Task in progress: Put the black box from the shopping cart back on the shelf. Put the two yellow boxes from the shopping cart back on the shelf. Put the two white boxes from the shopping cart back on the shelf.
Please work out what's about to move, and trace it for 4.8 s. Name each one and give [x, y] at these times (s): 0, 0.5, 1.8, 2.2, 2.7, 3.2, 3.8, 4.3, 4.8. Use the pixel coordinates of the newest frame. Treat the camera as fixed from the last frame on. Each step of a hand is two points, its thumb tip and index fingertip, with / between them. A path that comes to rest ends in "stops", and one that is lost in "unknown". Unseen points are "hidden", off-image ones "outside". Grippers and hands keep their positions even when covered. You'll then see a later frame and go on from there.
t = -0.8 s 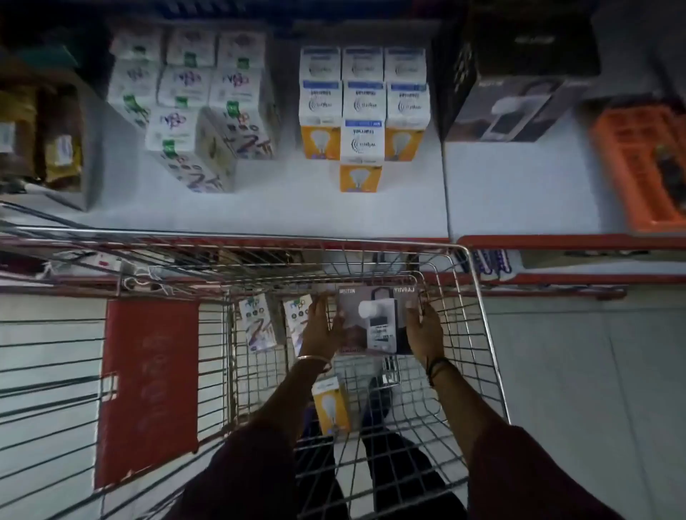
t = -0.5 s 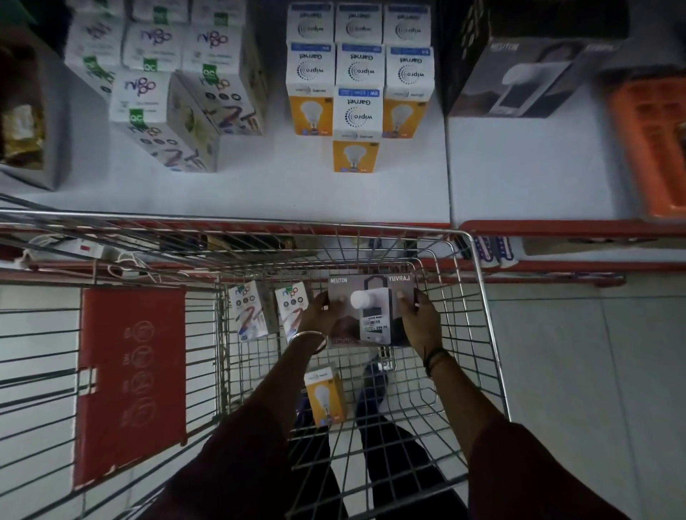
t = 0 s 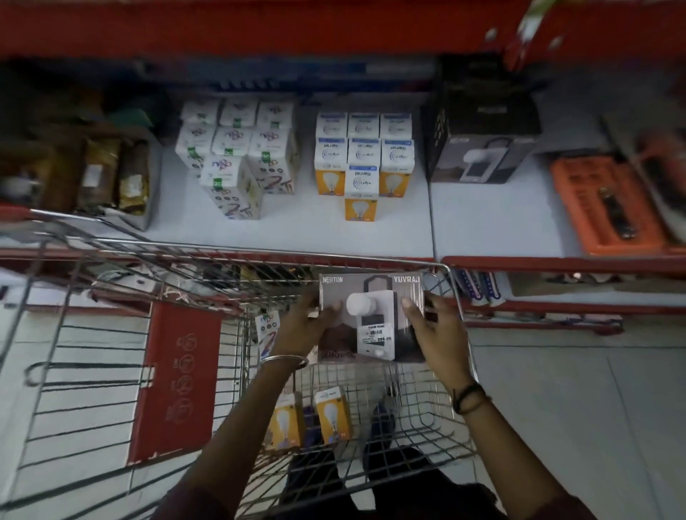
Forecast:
black Neuton box: [371, 316] [484, 210] [508, 204] stops
yellow Wipro bulb box: [283, 422] [283, 422] [283, 422] [284, 423] [280, 409] [288, 286] [323, 199] stops
yellow Wipro bulb box: [332, 415] [332, 415] [332, 415] [331, 417] [329, 403] [362, 296] [398, 201] stops
left hand: [340, 306]/[334, 296] [448, 199]/[437, 200] [312, 341]/[308, 338] [288, 410]/[281, 390] [282, 416]/[285, 381] [292, 307]/[288, 255] [312, 215]/[316, 180] [313, 220]/[311, 203] [265, 322]/[263, 315]
right hand: [405, 301]/[408, 294] [572, 210]/[565, 201] [357, 346]/[362, 334] [331, 412]/[334, 382] [326, 409]/[330, 374] [346, 324]/[364, 277] [399, 214]/[405, 175] [390, 212]/[396, 183] [299, 326]/[308, 304]

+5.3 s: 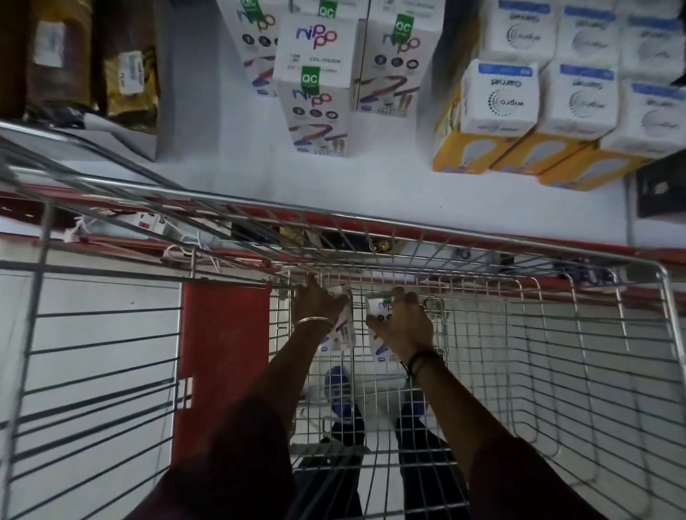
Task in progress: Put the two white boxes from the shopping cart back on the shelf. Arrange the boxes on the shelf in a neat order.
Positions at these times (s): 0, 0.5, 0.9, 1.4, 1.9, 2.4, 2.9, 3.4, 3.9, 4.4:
yellow Wipro bulb box: [485, 118] [485, 118] [485, 118] [485, 118] [485, 118] [485, 118] [485, 118] [485, 118] [493, 115] [514, 105]
yellow Wipro bulb box: [622, 137] [622, 137] [622, 137] [622, 137] [622, 137] [622, 137] [622, 137] [622, 137] [614, 135] [631, 125]
white Nippo box: [336, 319] [319, 306] [155, 173] [199, 59] [221, 77] [249, 79] [251, 76] [247, 63] stops
white Nippo box: [384, 327] [421, 307] [515, 133] [411, 96] [401, 107] [394, 93] [390, 91] stops
left hand: [348, 296]/[317, 281] [342, 335]/[297, 283] [211, 197]/[82, 91] [246, 105]/[179, 69] [201, 58]/[169, 95] [235, 66]/[249, 91] [237, 54]/[255, 92] [433, 162]/[441, 157] [487, 96]/[464, 116] [509, 83]/[490, 106]
right hand: [366, 317]/[392, 292] [405, 338]/[450, 281] [473, 177]/[622, 73] [372, 127]/[444, 84] [407, 108]/[447, 130] [404, 80]/[390, 100] [395, 71]/[378, 107] [634, 177]/[592, 192] [639, 127]/[596, 145] [650, 117]/[602, 141]

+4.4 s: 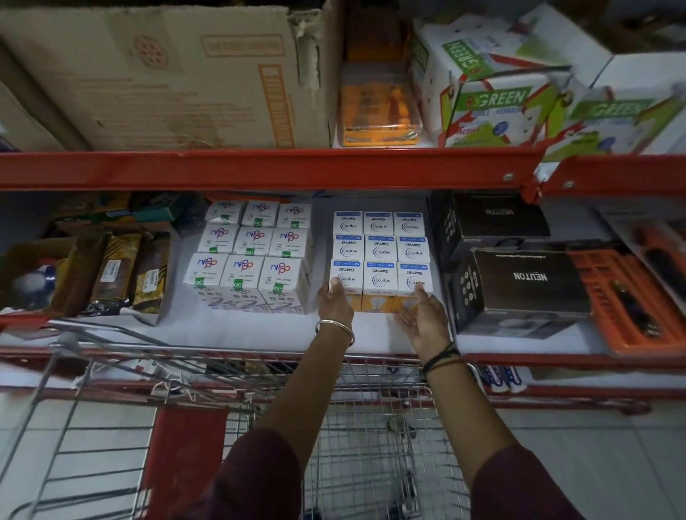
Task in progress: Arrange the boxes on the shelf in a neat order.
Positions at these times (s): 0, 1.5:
black Neuton box: [520, 292] [492, 280]
left hand: [336, 277]/[341, 284] [472, 313]/[508, 276]
right hand: [414, 285]/[411, 294] [534, 317]/[536, 271]

